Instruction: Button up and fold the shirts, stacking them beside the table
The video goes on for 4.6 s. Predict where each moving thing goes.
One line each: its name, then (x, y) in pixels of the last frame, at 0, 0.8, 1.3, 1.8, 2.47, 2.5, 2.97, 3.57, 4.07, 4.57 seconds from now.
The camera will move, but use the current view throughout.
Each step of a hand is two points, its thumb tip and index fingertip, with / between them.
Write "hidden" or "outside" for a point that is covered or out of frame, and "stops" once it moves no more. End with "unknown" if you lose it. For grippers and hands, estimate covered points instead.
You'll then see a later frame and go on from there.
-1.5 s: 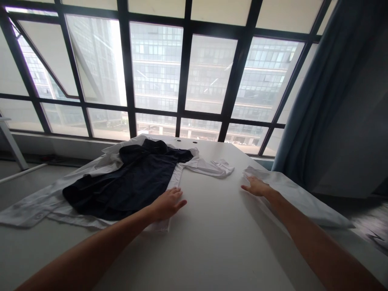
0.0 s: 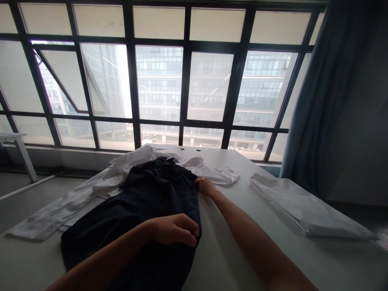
navy short-sleeved shirt: (145, 214) (196, 219) (200, 231) (201, 233) (204, 234) (204, 234) (202, 235) (201, 237) (199, 231) (200, 234)
left hand: (195, 247)/(188, 241) (159, 239)/(168, 226) (168, 265)/(170, 259) (169, 215)/(171, 209) (164, 232)/(161, 232) (166, 228)/(162, 229) (165, 206)/(161, 199) (158, 205)/(150, 206) (144, 190)/(141, 189) (144, 181)/(145, 177)
right hand: (199, 186)/(195, 184) (230, 190)/(229, 188) (229, 215)/(224, 199) (237, 221)/(231, 198) (244, 229)/(232, 204) (243, 226)/(232, 205) (241, 207)/(240, 202) (239, 212)/(243, 210) (245, 193)/(242, 189) (245, 192)/(244, 193)

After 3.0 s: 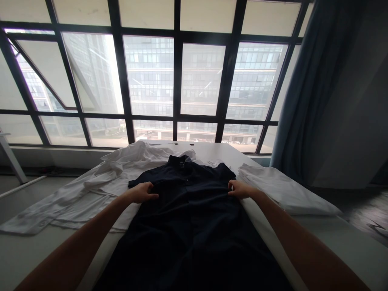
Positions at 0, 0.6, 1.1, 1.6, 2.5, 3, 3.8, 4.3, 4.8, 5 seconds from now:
navy short-sleeved shirt: (191, 220) (189, 221) (189, 218) (190, 220) (188, 221) (185, 210) (184, 214) (185, 219) stops
left hand: (157, 197)/(153, 191) (150, 196)/(142, 198) (137, 183)/(134, 183) (136, 175)/(137, 171) (164, 197)/(157, 198) (182, 183)/(181, 181) (184, 176)/(183, 180) stops
right hand: (228, 194)/(228, 190) (226, 198)/(230, 197) (233, 182)/(231, 178) (233, 181)/(232, 182) (210, 200)/(212, 195) (185, 184)/(186, 182) (186, 174)/(186, 178) (187, 176)/(188, 179) stops

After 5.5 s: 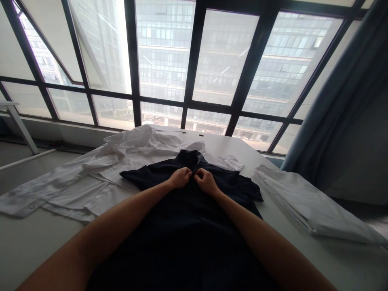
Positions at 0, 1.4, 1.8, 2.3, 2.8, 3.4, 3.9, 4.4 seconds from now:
right hand: (195, 175)/(194, 176) (196, 167)/(198, 170) (198, 169)/(197, 171) (196, 175)/(197, 178) (198, 170)/(198, 175) (196, 178)/(195, 177) (199, 180)/(197, 180) (197, 174)/(200, 179)

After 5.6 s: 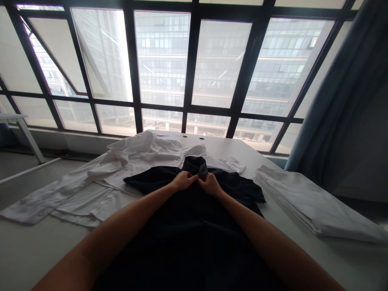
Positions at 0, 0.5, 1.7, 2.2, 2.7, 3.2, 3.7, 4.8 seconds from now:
navy short-sleeved shirt: (193, 226) (192, 226) (193, 225) (192, 222) (194, 219) (196, 217) (197, 216) (200, 219)
left hand: (197, 176)/(194, 183) (193, 180)/(194, 180) (195, 182)/(195, 181) (193, 167)/(189, 174) (192, 169)/(190, 171) (198, 171)/(193, 173) (192, 162)/(190, 164) (201, 174)/(201, 171)
right hand: (197, 180)/(197, 182) (197, 179)/(198, 181) (196, 179)/(201, 180) (202, 176)/(206, 177) (205, 179)/(210, 181) (214, 167)/(208, 162) (209, 160)/(212, 169) (210, 163)/(212, 163)

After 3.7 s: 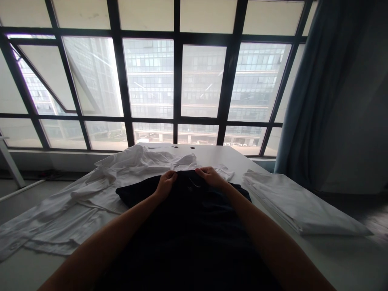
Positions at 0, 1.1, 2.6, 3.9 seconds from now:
left hand: (179, 174)/(178, 176) (188, 185)/(189, 181) (191, 196)/(190, 196) (179, 185)/(180, 173)

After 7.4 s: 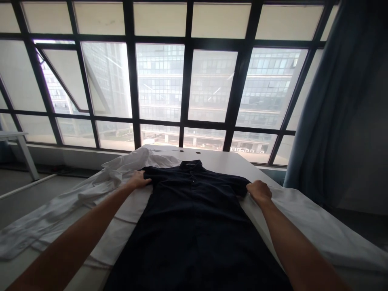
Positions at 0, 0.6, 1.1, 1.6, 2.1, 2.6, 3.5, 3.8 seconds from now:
navy short-sleeved shirt: (192, 223) (195, 234) (197, 239) (191, 239) (193, 241) (194, 241) (195, 245) (197, 249)
left hand: (150, 180)/(145, 173) (154, 216)/(153, 199) (151, 223)/(154, 211) (141, 225)/(142, 219) (151, 234)/(154, 223) (150, 230)/(153, 223) (139, 246)/(152, 229) (146, 236)/(146, 235)
right hand: (251, 186)/(253, 186) (236, 220)/(243, 219) (245, 223)/(243, 217) (244, 233)/(247, 226) (244, 235)/(247, 227) (246, 234)/(247, 228) (251, 238)/(253, 228) (252, 245)/(256, 236)

